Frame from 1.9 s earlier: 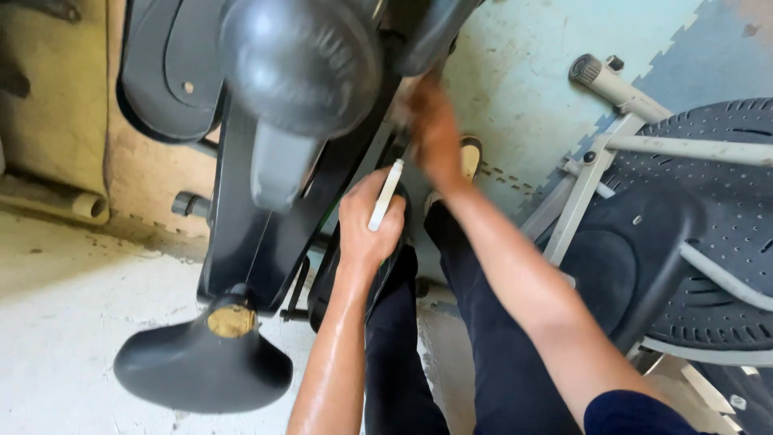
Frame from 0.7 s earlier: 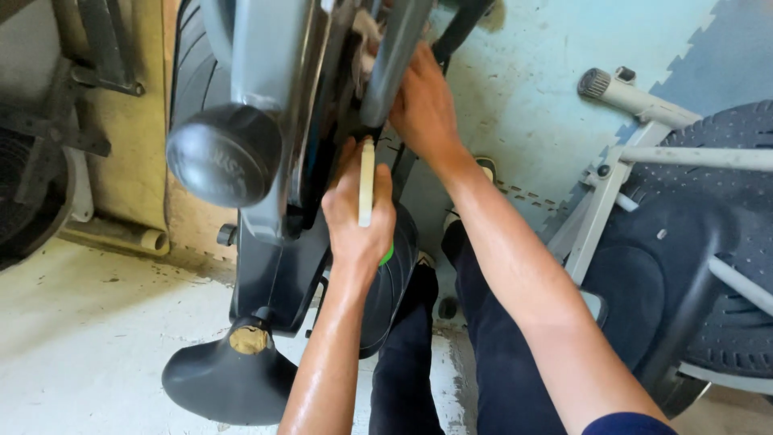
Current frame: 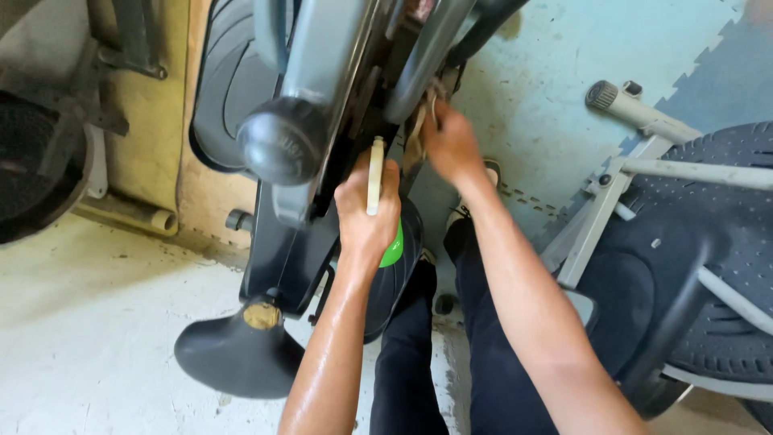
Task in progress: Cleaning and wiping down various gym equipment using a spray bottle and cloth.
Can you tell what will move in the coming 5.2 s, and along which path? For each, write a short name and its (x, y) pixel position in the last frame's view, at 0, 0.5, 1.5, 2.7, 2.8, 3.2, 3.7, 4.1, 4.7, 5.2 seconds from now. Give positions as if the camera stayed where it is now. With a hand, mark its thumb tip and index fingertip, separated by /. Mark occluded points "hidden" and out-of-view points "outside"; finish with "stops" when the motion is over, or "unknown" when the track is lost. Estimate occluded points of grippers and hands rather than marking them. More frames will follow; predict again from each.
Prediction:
green spray bottle with white nozzle: (376, 196) (368, 236) (352, 259) (319, 316) (319, 317) (340, 297) (377, 237) (366, 267) (385, 266) (390, 257)
stained white cleaning cloth: (423, 118) (446, 80) (406, 154) (331, 237) (354, 203) (372, 191) (425, 225) (418, 117) (435, 81) (434, 87)
left hand: (390, 164)/(388, 167) (383, 205)/(380, 206) (362, 227)/(360, 217) (324, 290)/(326, 276) (325, 290)/(325, 271) (348, 264)/(348, 254) (389, 208)/(384, 202) (377, 235)/(363, 215) (399, 241)/(390, 216) (402, 235)/(396, 215)
right hand: (430, 109)/(430, 111) (428, 100)/(442, 73) (402, 171)/(399, 149) (354, 243)/(343, 229) (373, 216)/(361, 206) (384, 202)/(383, 188) (435, 229)/(434, 209) (418, 137)/(418, 124) (430, 92)/(429, 86) (399, 154)/(394, 137)

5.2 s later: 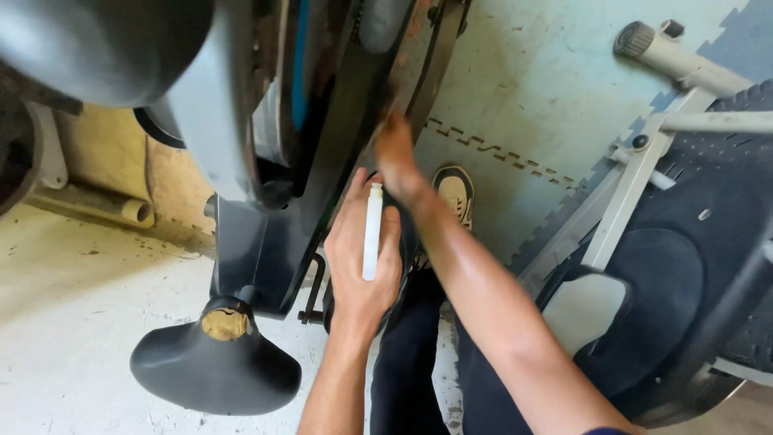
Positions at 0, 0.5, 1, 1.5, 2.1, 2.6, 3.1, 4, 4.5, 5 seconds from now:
green spray bottle with white nozzle: (372, 242) (352, 271) (315, 331) (287, 362) (262, 405) (265, 405) (260, 403) outside outside outside
stained white cleaning cloth: (426, 37) (425, 46) (353, 198) (391, 84) (296, 221) (268, 240) (289, 265) (186, 376) (171, 327) (212, 387)
left hand: (387, 213)/(378, 188) (365, 240)/(349, 208) (321, 300)/(308, 272) (290, 336)/(276, 311) (262, 381)/(255, 354) (263, 381)/(257, 356) (258, 379)/(251, 355) outside outside/(198, 430) outside
right hand: (387, 121)/(381, 101) (413, 58)/(404, 53) (354, 199)/(354, 192) (393, 115)/(385, 75) (317, 243)/(298, 229) (294, 263)/(281, 250) (305, 282)/(286, 274) (220, 383)/(179, 381) (169, 337)/(172, 315) (233, 379)/(212, 401)

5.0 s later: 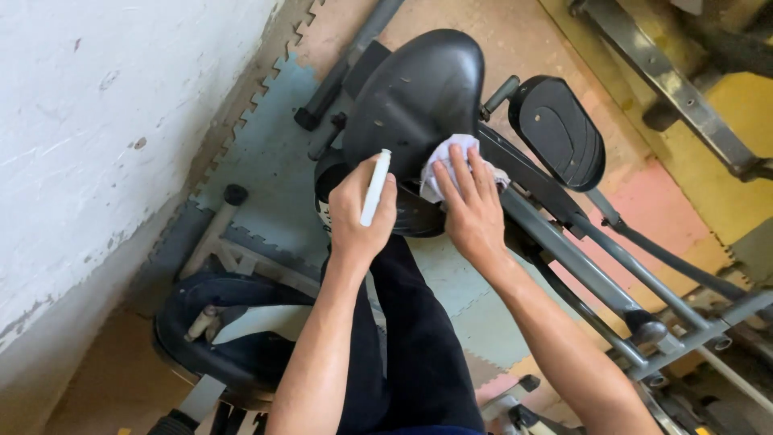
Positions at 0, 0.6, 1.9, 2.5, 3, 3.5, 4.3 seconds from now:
green spray bottle with white nozzle: (374, 193) (305, 218) (347, 248) (332, 278) (325, 277) (323, 284) (328, 290)
stained white cleaning cloth: (453, 163) (373, 157) (340, 190) (332, 186) (381, 210) (339, 183) (343, 189)
left hand: (388, 174)/(384, 156) (314, 197)/(313, 178) (343, 235)/(342, 230) (332, 266)/(325, 254) (325, 264)/(319, 252) (321, 272)/(315, 260) (326, 278)/(320, 265)
right hand: (458, 189)/(440, 157) (385, 186)/(357, 156) (366, 198)/(345, 193) (350, 192)/(333, 178) (393, 226)/(371, 215) (358, 184)/(331, 175) (353, 203)/(328, 194)

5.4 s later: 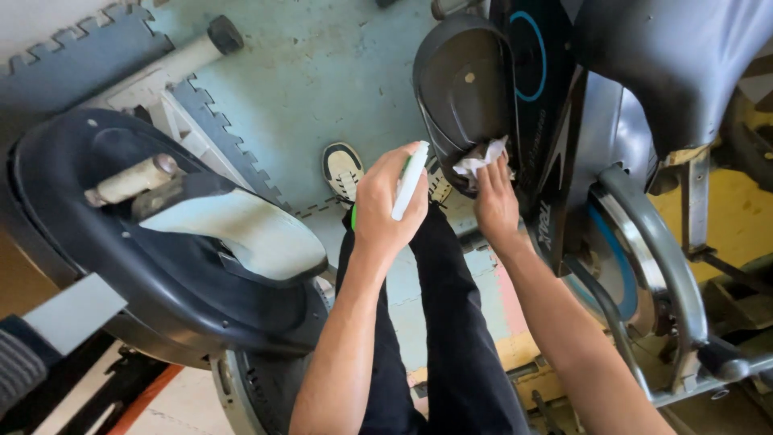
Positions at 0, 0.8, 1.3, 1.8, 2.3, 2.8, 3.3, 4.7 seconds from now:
green spray bottle with white nozzle: (406, 190) (423, 216) (449, 260) (428, 262) (431, 262) (431, 261) (439, 252) (428, 251)
stained white cleaning cloth: (482, 158) (476, 147) (428, 103) (459, 165) (473, 182) (442, 147) (511, 176) (531, 127)
left hand: (418, 168)/(418, 143) (433, 194)/(431, 173) (458, 243)/(452, 224) (436, 244)/(430, 224) (437, 245)/(432, 224) (436, 244)/(431, 222) (445, 240)/(440, 221) (435, 236)/(429, 217)
right hand: (485, 184)/(478, 153) (491, 167)/(493, 133) (445, 141)/(436, 115) (467, 185)/(465, 171) (475, 198)/(466, 185) (449, 167)/(446, 152) (484, 195)/(485, 186) (499, 151)/(497, 140)

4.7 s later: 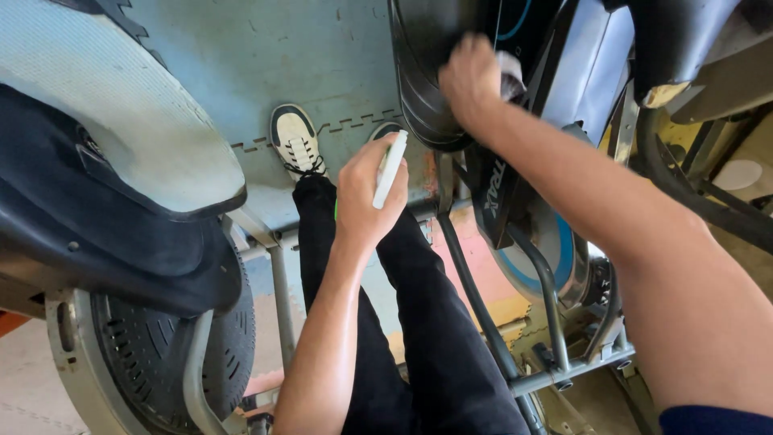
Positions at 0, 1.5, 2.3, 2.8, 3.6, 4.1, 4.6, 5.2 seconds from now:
green spray bottle with white nozzle: (388, 176) (389, 154) (407, 97) (416, 51) (443, 45) (554, 76) outside outside
stained white cleaning cloth: (507, 75) (442, 49) outside outside outside outside outside outside
left hand: (398, 158)/(395, 133) (400, 137)/(401, 106) (422, 75)/(423, 46) (432, 38)/(428, 12) (464, 31)/outside (586, 43)/(583, 13) outside outside
right hand: (470, 98)/(469, 86) (446, 82)/(453, 40) (503, 10)/outside unknown

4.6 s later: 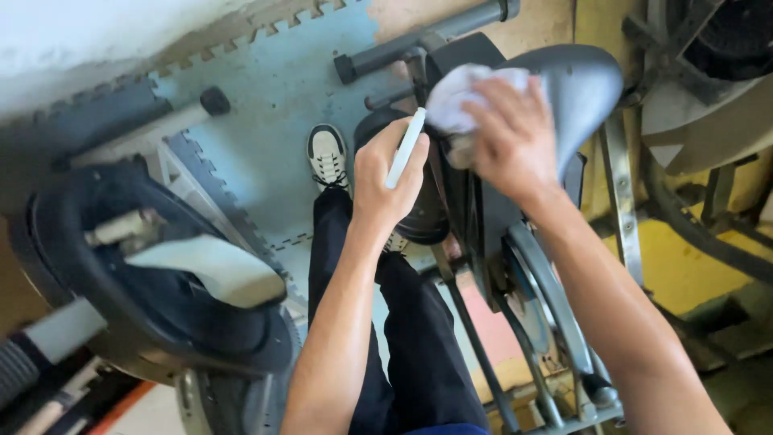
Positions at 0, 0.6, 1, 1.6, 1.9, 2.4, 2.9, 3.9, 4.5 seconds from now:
green spray bottle with white nozzle: (403, 155) (422, 87) (391, 112) (381, 116) (377, 118) (381, 129) (393, 167) (423, 264) (412, 268)
stained white cleaning cloth: (465, 103) (502, 14) (470, 86) (460, 62) (479, 101) (467, 68) (433, 57) (482, 237) (462, 158)
left hand: (423, 132)/(421, 122) (445, 72)/(441, 71) (431, 82)/(432, 83) (424, 81)/(420, 83) (419, 78)/(417, 79) (426, 95)/(422, 88) (413, 143)/(414, 140) (441, 254)/(440, 240) (426, 256)/(425, 243)
right hand: (484, 125)/(469, 103) outside (489, 96)/(463, 80) (464, 67)/(442, 49) (494, 113)/(478, 102) (465, 71)/(448, 54) (451, 85)/(441, 73) (466, 266)/(470, 248) (455, 196)/(452, 172)

